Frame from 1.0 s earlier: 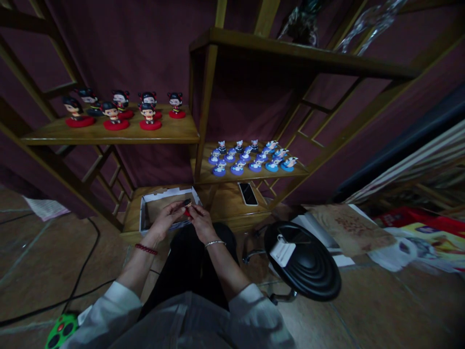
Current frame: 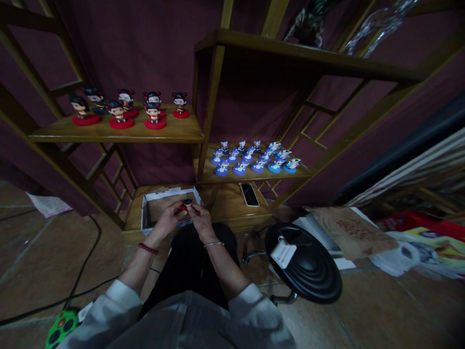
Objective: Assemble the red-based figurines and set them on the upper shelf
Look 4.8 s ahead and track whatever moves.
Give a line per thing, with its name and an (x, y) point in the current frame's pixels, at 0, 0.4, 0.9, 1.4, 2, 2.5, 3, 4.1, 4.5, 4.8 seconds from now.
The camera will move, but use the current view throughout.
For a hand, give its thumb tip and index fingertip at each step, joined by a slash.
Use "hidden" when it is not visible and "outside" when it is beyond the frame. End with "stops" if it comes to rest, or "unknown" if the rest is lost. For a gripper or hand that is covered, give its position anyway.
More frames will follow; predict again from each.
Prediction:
black-haired doll figurine: (187, 205) (188, 207) (189, 208) (196, 204) (197, 204) (196, 205) (194, 205) (194, 208) stops
right hand: (188, 207)/(185, 205) (187, 209)/(188, 198) (186, 211)/(184, 203) (192, 205)/(191, 203) (193, 204)/(194, 201) (192, 204)/(193, 203) (192, 207)/(193, 202) (192, 210)/(192, 204) (193, 212)/(193, 206) (194, 214)/(194, 207)

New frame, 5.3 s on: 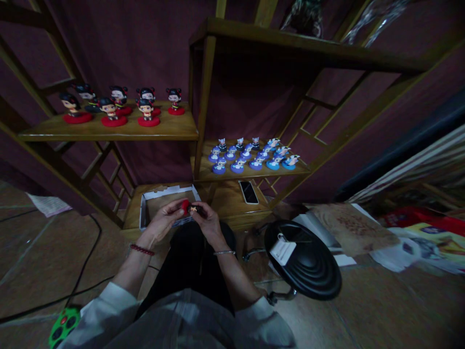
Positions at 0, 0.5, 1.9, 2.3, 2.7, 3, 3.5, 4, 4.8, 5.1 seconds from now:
black-haired doll figurine: (194, 208) (194, 209) (192, 212) (192, 211) (192, 208) (190, 206) (188, 206) (189, 207) (184, 204) (181, 201)
round red base: (186, 207) (186, 207) (183, 209) (183, 209) (182, 208) (181, 208) (180, 210) (181, 210) (178, 209) (176, 208)
left hand: (185, 211)/(187, 200) (186, 212)/(187, 201) (185, 215)/(186, 205) (185, 214)/(186, 206) (184, 212)/(185, 202) (182, 211)/(184, 202) (182, 212)/(182, 204) (183, 212)/(184, 204) (178, 209)/(181, 199) (176, 207)/(178, 199)
right hand: (192, 211)/(191, 205) (192, 211)/(189, 205) (188, 212)/(184, 209) (188, 213)/(184, 209) (188, 213)/(185, 203) (188, 210)/(186, 201) (186, 209)/(182, 203) (187, 210)/(183, 202) (184, 208)/(181, 195) (182, 209)/(180, 195)

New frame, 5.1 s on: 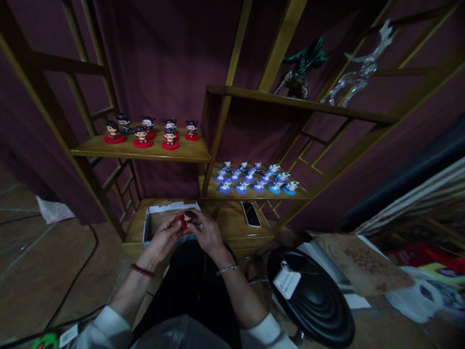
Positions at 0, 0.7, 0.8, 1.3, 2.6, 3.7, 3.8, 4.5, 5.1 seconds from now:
black-haired doll figurine: (188, 217) (184, 213) (184, 213) (180, 210) (179, 175) (184, 143) stops
round red base: (183, 223) (182, 220) (183, 220) (180, 217) (180, 185) (185, 153) stops
left hand: (184, 222)/(185, 214) (180, 220)/(181, 212) (179, 220)/(181, 211) (177, 217)/(180, 208) (175, 187)/(173, 176) (177, 159)/(178, 151) (177, 158)/(178, 150) (179, 154)/(181, 148) (179, 156)/(184, 150)
right hand: (189, 224)/(187, 211) (182, 225)/(184, 215) (181, 225)/(182, 215) (177, 223)/(179, 214) (176, 189)/(179, 184) (183, 156)/(190, 143) (184, 156)/(190, 142) (187, 152)/(189, 143) (187, 151)/(191, 148)

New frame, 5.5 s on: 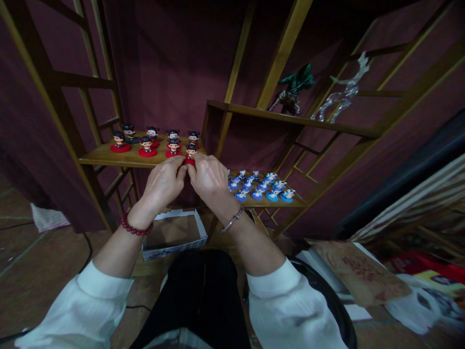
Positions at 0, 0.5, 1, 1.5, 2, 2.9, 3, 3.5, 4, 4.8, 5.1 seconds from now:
left hand: (185, 166)/(188, 158) (186, 172)/(188, 162) (186, 171)/(190, 160) (189, 168)/(191, 159) (193, 166)/(191, 161) (184, 167)/(187, 162) (171, 164)/(176, 160) (122, 148)/(104, 129) unknown
right hand: (191, 163)/(192, 163) (194, 174)/(192, 164) (196, 172)/(193, 161) (195, 172)/(193, 159) (194, 171)/(192, 161) (189, 169)/(187, 157) (180, 167)/(175, 156) (152, 165)/(150, 161) (136, 161)/(147, 161) (130, 158)/(144, 159) (128, 157)/(142, 159)

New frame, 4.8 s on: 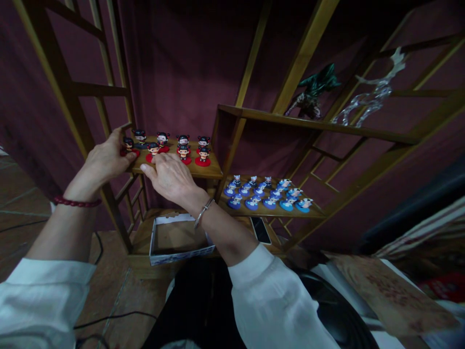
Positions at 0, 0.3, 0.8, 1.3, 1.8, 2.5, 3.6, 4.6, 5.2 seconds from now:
right hand: (140, 165)/(154, 165) (138, 164)/(152, 165) (137, 163)/(151, 165) (145, 171)/(153, 168) (164, 178)/(172, 171) (177, 176)/(182, 170) (174, 176)/(178, 169) (204, 179)/(198, 175) (204, 178)/(200, 171)

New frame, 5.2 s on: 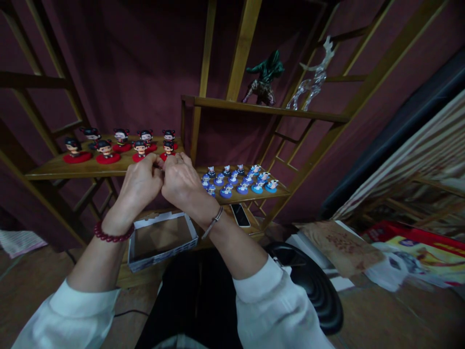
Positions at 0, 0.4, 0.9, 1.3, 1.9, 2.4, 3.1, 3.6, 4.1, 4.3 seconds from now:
left hand: (157, 169)/(165, 167) (156, 170)/(165, 166) (156, 171)/(166, 166) (156, 170)/(164, 166) (157, 169)/(164, 165) (157, 168)/(164, 164) (159, 170)/(165, 164) (158, 173)/(166, 170) (180, 195)/(188, 193) (187, 205)/(195, 203)
right hand: (168, 172)/(165, 166) (167, 172)/(163, 167) (167, 173)/(161, 168) (166, 171)/(163, 167) (165, 172)/(162, 167) (165, 170)/(163, 167) (169, 171)/(160, 169) (169, 182)/(158, 176) (192, 200)/(179, 195) (198, 208)/(187, 205)

